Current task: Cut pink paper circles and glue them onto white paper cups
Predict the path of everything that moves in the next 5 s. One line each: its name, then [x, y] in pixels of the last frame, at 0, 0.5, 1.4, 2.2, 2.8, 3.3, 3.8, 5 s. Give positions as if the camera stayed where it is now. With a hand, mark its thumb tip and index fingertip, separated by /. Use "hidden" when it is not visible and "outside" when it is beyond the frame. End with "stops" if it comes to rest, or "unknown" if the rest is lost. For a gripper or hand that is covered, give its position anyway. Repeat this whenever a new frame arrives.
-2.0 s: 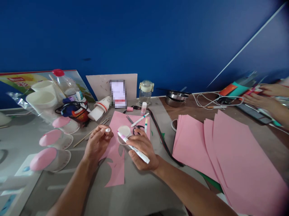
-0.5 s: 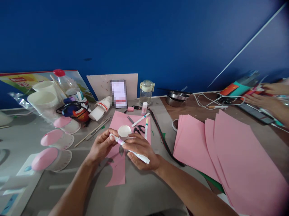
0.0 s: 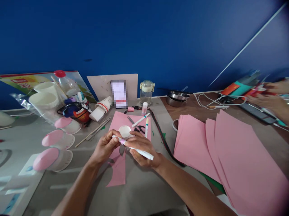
white marker with pink tip: [135, 149] [128, 149] [102, 122] [107, 130] [107, 128] stops
small white marker cap: [114, 137] [113, 133] [93, 130] [103, 136] stops
white paper cup: [125, 133] [125, 133] [124, 134] [132, 126] [152, 118] [127, 131] [112, 128] [123, 136]
left hand: [118, 137]/[120, 139] [115, 135]/[117, 131] [100, 128]/[96, 127] [110, 129]/[110, 127] [111, 130]/[110, 126] [125, 139]/[122, 124] [116, 131]/[107, 119] [124, 142]/[121, 125]
right hand: [131, 151]/[124, 148] [126, 152]/[119, 144] [128, 140]/[127, 125] [135, 133]/[136, 122] [152, 123]/[155, 113] [130, 137]/[130, 124] [141, 127]/[138, 124] [145, 131]/[142, 126]

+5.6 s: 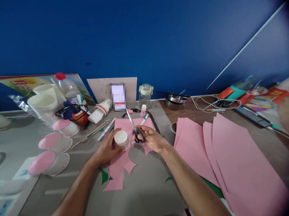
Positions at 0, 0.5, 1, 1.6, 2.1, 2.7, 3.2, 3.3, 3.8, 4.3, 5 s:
white marker with pink tip: [107, 128] [107, 128] [107, 128] [107, 128] [107, 128] [105, 121] [129, 133] [130, 133] [131, 132] [166, 110] [141, 124]
small white marker cap: [100, 139] [100, 139] [100, 139] [100, 139] [100, 139] [108, 138] [118, 137] [118, 137] [119, 137] [94, 136] hidden
white paper cup: [121, 139] [120, 138] [119, 139] [116, 140] [115, 141] [120, 142] [120, 142] [120, 142] [120, 142] [120, 142] [122, 139]
black-handled scissors: [135, 129] [142, 125] [139, 129] [132, 120] [131, 121] [134, 122] stops
left hand: [122, 146]/[120, 129] [120, 145]/[119, 129] [120, 145]/[120, 129] [120, 145]/[120, 129] [121, 145]/[119, 128] [100, 129]/[101, 130] [117, 139]/[121, 138] [116, 139]/[120, 137] [117, 140]/[121, 138] [99, 135]/[104, 132] [125, 147]/[122, 127]
right hand: [136, 137]/[133, 130] [142, 128]/[138, 125] [138, 132]/[136, 126] [134, 124]/[133, 118] [135, 122]/[132, 119] [138, 123]/[133, 121] [125, 134]/[119, 133] [127, 134]/[121, 133] [129, 133]/[122, 133] [175, 109]/[171, 108] [142, 124]/[140, 123]

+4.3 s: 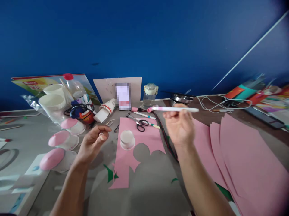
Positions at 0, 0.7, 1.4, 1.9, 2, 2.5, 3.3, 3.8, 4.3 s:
white marker with pink tip: [173, 109] [146, 124] [143, 126] [143, 126] [144, 126] [143, 126] [144, 128] [144, 127] [142, 129]
left hand: [106, 134]/[110, 131] [130, 146]/[127, 127] [128, 144]/[127, 131] stops
right hand: [182, 108]/[178, 107] [147, 124]/[145, 122] [145, 126]/[142, 124] [145, 126]/[143, 123] [145, 126]/[143, 123] [146, 126]/[143, 123] [143, 129]/[143, 126] [144, 128]/[142, 128] [140, 130]/[138, 129]

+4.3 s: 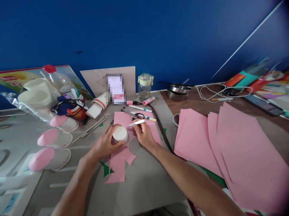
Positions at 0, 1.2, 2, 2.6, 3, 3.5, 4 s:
white marker with pink tip: [137, 123] [138, 124] [143, 121] [139, 128] [136, 136] [134, 144] [136, 144]
right hand: [134, 124]/[133, 124] [135, 126]/[133, 125] [140, 123]/[140, 124] [137, 131]/[136, 134] [136, 138]/[134, 141] [135, 146]/[127, 148] [134, 146]/[127, 149]

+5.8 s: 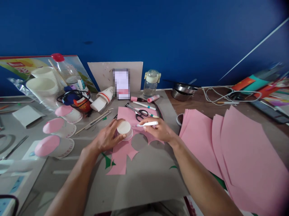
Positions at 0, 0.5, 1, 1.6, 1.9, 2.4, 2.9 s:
white marker with pink tip: [148, 124] [149, 120] [150, 110] [121, 104] [111, 108] [108, 114] [109, 114]
white paper cup: [125, 130] [124, 130] [123, 130] [123, 130] [127, 129] [130, 127] [130, 127]
right hand: [145, 126]/[140, 126] [149, 118]/[144, 120] [150, 104]/[148, 111] [119, 103]/[121, 107] [110, 113]/[113, 116] [114, 123]/[115, 122] [110, 125]/[114, 122]

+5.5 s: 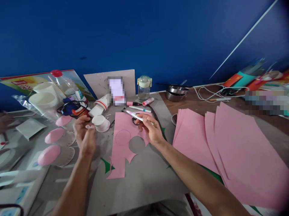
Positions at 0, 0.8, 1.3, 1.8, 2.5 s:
white marker with pink tip: [139, 118] [127, 140] [132, 131] [133, 131] [131, 133]
small white marker cap: [89, 127] [104, 125] [109, 126] [112, 127] [113, 131]
left hand: [93, 125]/[90, 116] [107, 124]/[105, 119] [110, 129]/[111, 119] [112, 128]/[113, 124] [116, 131]/[117, 129]
right hand: [143, 118]/[137, 117] [131, 148]/[122, 143] [135, 136]/[127, 131] [136, 129]/[129, 131] [133, 131]/[126, 133]

